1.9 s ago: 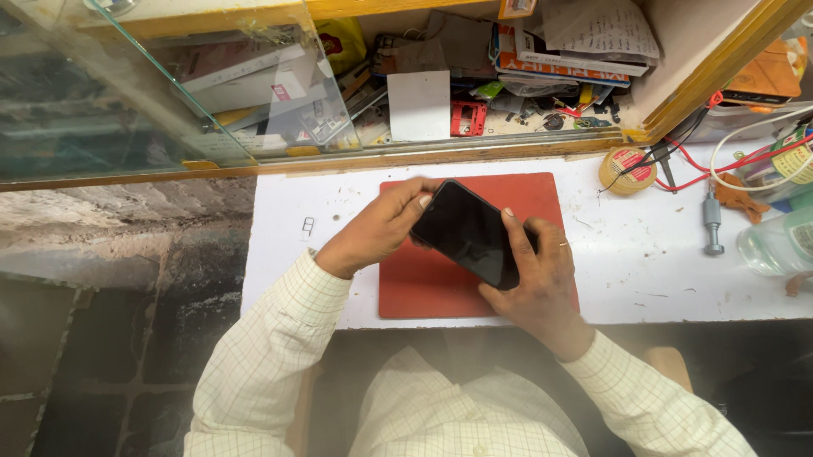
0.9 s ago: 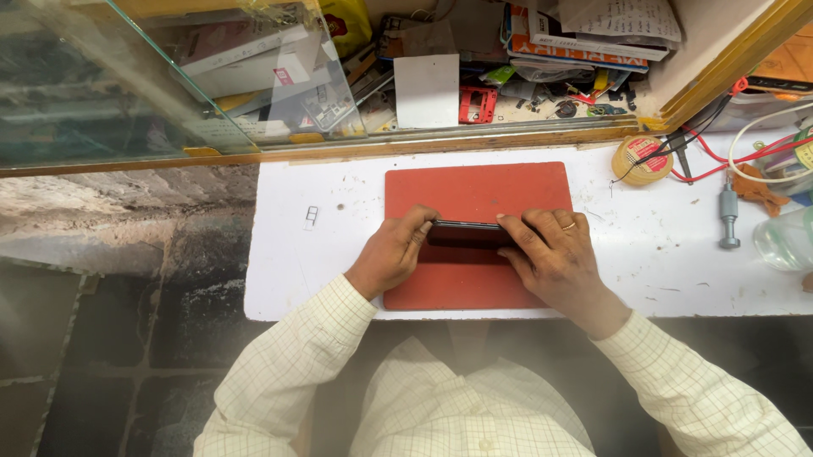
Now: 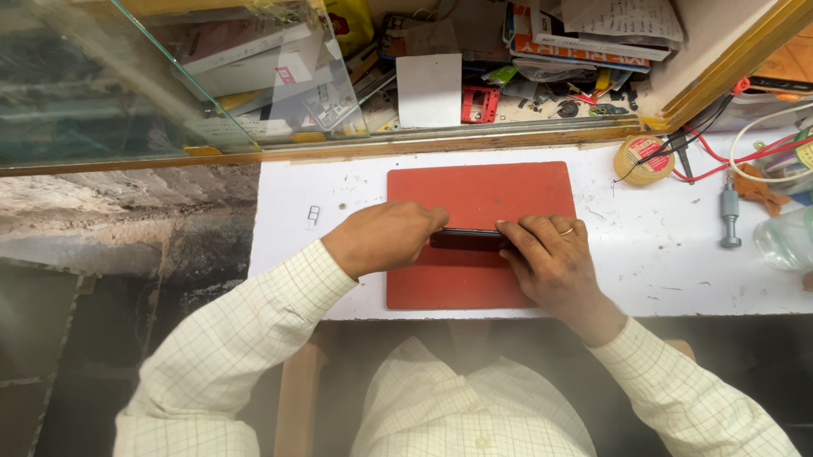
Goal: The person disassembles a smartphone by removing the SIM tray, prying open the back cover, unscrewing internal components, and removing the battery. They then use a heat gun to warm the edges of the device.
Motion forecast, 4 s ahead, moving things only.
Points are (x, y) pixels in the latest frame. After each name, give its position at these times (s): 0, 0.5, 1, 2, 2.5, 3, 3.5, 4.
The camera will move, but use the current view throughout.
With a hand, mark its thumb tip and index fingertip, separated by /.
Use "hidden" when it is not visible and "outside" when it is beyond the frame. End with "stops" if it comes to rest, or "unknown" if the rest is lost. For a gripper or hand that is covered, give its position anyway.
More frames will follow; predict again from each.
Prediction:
smartphone body: (467, 239) (474, 238) (494, 241) (506, 240) (523, 240) (549, 228) (513, 237) (488, 241)
blue phone back cover with black inside: hidden hidden hidden (522, 236) (539, 239) (554, 224) (513, 234) (488, 237)
left hand: (418, 230)/(428, 228) (418, 231)/(429, 228) (444, 235)/(452, 233) (470, 233)/(474, 234) (502, 245)/(506, 236) (524, 233)/(536, 222) (475, 239)/(489, 228) (445, 248)/(451, 240)
right hand: (504, 251)/(500, 223) (506, 252)/(518, 213) (510, 251)/(535, 210) (511, 252)/(533, 235) (511, 250)/(533, 231) (529, 242)/(553, 207) (512, 249)/(520, 224) (496, 250)/(500, 229)

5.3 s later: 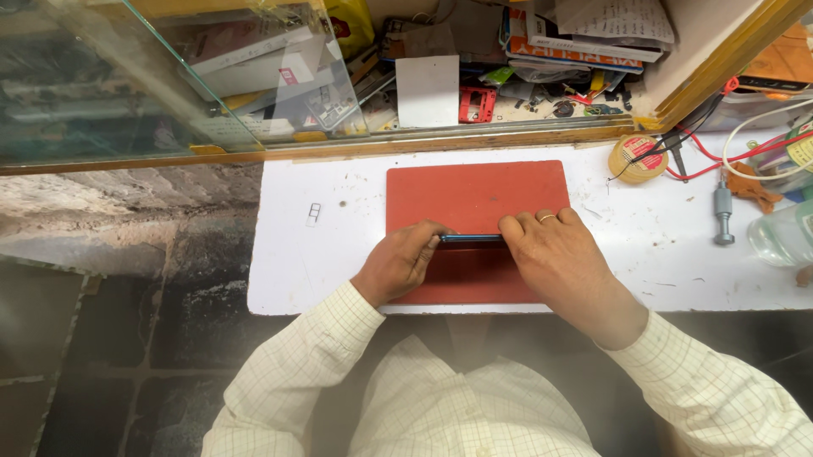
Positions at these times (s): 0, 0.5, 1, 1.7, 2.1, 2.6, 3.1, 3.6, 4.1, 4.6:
smartphone body: (471, 241) (461, 246) (502, 240) (538, 233) (559, 226) (536, 181) (478, 197) (498, 206) (492, 207) (472, 213)
blue phone back cover with black inside: (471, 236) (461, 242) (506, 235) (545, 229) (563, 224) (535, 177) (484, 196) (505, 204) (534, 205) (571, 212)
left hand: (438, 239)/(446, 233) (426, 246)/(429, 238) (445, 245)/(437, 248) (516, 233)/(510, 236) (539, 237)/(535, 228) (484, 181)/(453, 141) (506, 241)/(463, 161) (505, 246)/(492, 162) (499, 244)/(488, 156) (462, 250)/(436, 168)
right hand: (529, 242)/(522, 241) (518, 245)/(512, 245) (542, 250)/(543, 234) (547, 246)/(545, 227) (550, 244)/(553, 222) (562, 208)/(591, 202) (507, 277)/(518, 213) (503, 260)/(497, 179) (526, 245)/(529, 170) (581, 259)/(613, 170)

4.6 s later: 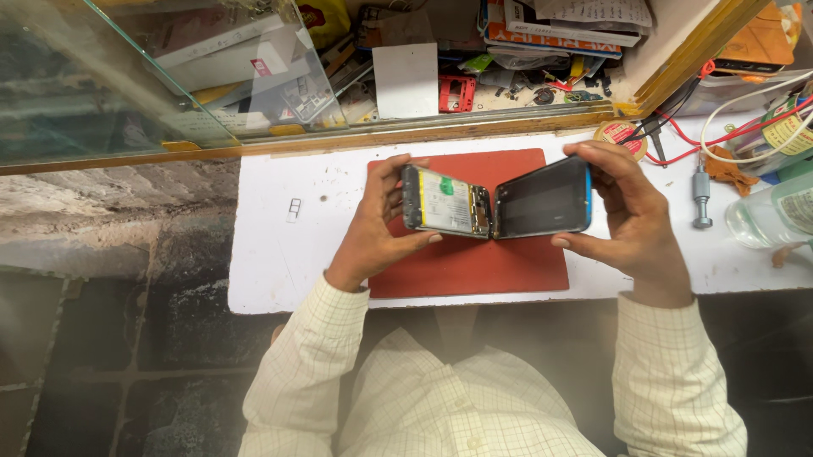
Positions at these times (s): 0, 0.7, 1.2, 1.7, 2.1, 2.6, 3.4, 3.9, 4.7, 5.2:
smartphone body: (447, 203) (463, 226) (472, 220) (472, 220) (472, 220) (472, 220) (472, 220) (480, 216) (484, 212) (480, 231)
blue phone back cover with black inside: (544, 199) (501, 183) (345, 213) (316, 219) (307, 213) (295, 211) (298, 217) stops
SIM card tray: (293, 207) (293, 207) (289, 209) (280, 200) (273, 194) (265, 192) (268, 199) stops
left hand: (438, 241)/(409, 159) (485, 272)/(431, 239) (313, 240)/(298, 213) (287, 223)/(275, 194) (277, 225)/(269, 198) (276, 218)/(260, 196) (291, 222)/(273, 194) (490, 264)/(443, 207) (482, 258)/(469, 218) (459, 296)/(454, 274)
right hand: (554, 246)/(582, 155) (511, 239)/(523, 220) (352, 274)/(340, 254) (318, 274)/(311, 256) (311, 267)/(303, 253) (302, 268)/(286, 252) (323, 280)/(311, 261) (542, 231)/(545, 215) (470, 247)/(515, 197) (493, 268)/(485, 191)

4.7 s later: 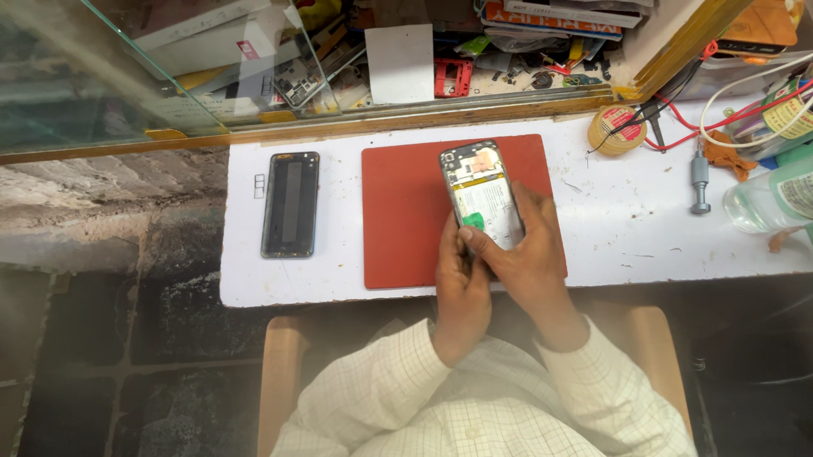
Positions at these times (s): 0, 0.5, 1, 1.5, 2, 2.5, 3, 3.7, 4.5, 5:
smartphone body: (481, 201) (477, 219) (463, 230) stops
grey precision screwdriver: (699, 176) (699, 176) (699, 176) (699, 176) (693, 170) (691, 174) (694, 174) (701, 176) (714, 176) (730, 181)
left hand: (479, 247)/(466, 206) (456, 286)/(450, 264) (424, 304)/(405, 202) (423, 266)/(408, 199) (423, 264)/(408, 199) (424, 266)/(409, 200) (425, 260)/(410, 200) (406, 236)/(404, 199) (413, 245)/(409, 203) (424, 266)/(412, 205)
right hand: (466, 237)/(513, 184) (490, 258)/(482, 178) (481, 262)/(474, 189) (704, 200)/(735, 182) (683, 194)/(701, 183) (681, 194)/(704, 184) (680, 197)/(706, 184) (701, 202)/(706, 195) (705, 197)/(719, 184) (718, 177)/(735, 179)

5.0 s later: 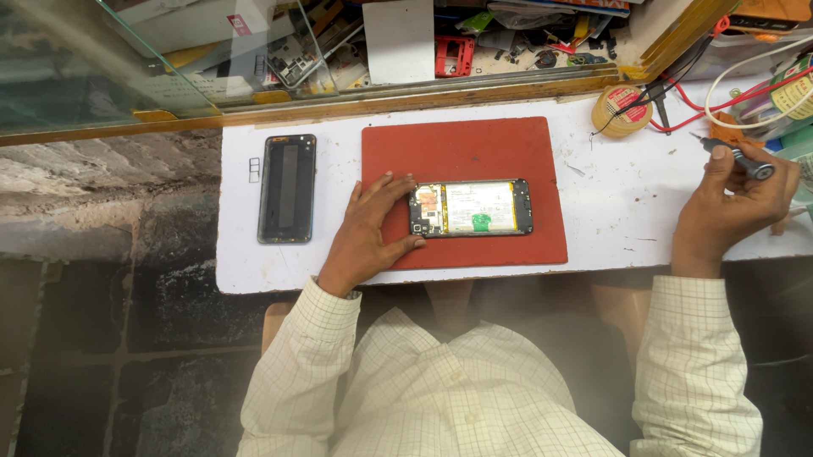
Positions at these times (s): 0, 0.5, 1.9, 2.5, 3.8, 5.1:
smartphone body: (470, 208) (470, 210) (463, 208) (435, 208) (440, 211) (460, 208)
grey precision screwdriver: (733, 155) (686, 180) (451, 216) (435, 213) (432, 222) (480, 212)
left hand: (426, 246)/(413, 184) (426, 247)/(412, 183) (425, 246)/(412, 184) (424, 245)/(411, 183) (424, 248)/(410, 185) (439, 223)/(433, 216)
right hand: (720, 152)/(736, 155) (672, 185)/(747, 172) (456, 231)/(456, 202) (428, 225)/(441, 210) (434, 228)/(429, 200) (488, 226)/(492, 200)

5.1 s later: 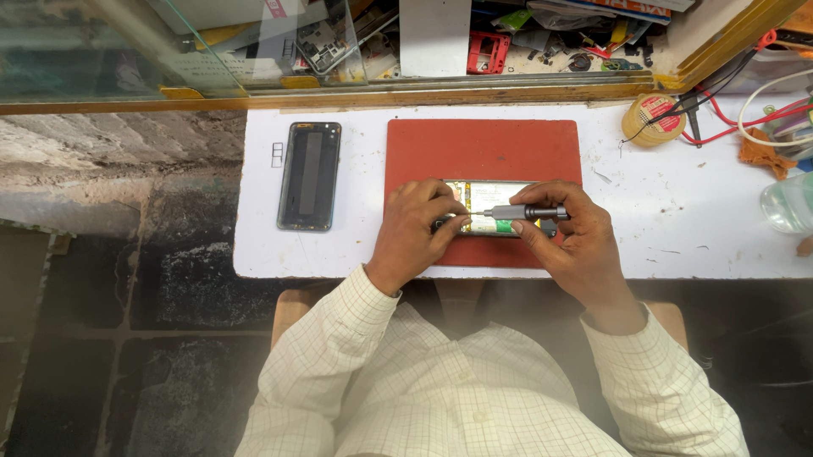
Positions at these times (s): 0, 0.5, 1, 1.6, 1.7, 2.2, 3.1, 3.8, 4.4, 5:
smartphone body: (490, 207) (490, 208) (490, 208) (488, 207) (487, 207) (486, 207) (481, 206) (463, 209) (475, 204) (473, 209)
grey precision screwdriver: (517, 212) (532, 203) (511, 198) (497, 202) (493, 202) (491, 197) (481, 193) (463, 193) (468, 190) (471, 185)
left hand: (464, 221)/(458, 214) (371, 172)/(368, 170) (436, 227)/(421, 184) (452, 243)/(440, 181) unknown
right hand: (517, 227)/(524, 201) (530, 214)/(543, 184) (508, 208)/(528, 164) (496, 213)/(498, 173) (495, 213)/(492, 173) (491, 209)/(488, 169) (484, 206)/(476, 175) (460, 200)/(449, 170) (464, 203)/(461, 169) (461, 199)/(463, 172)

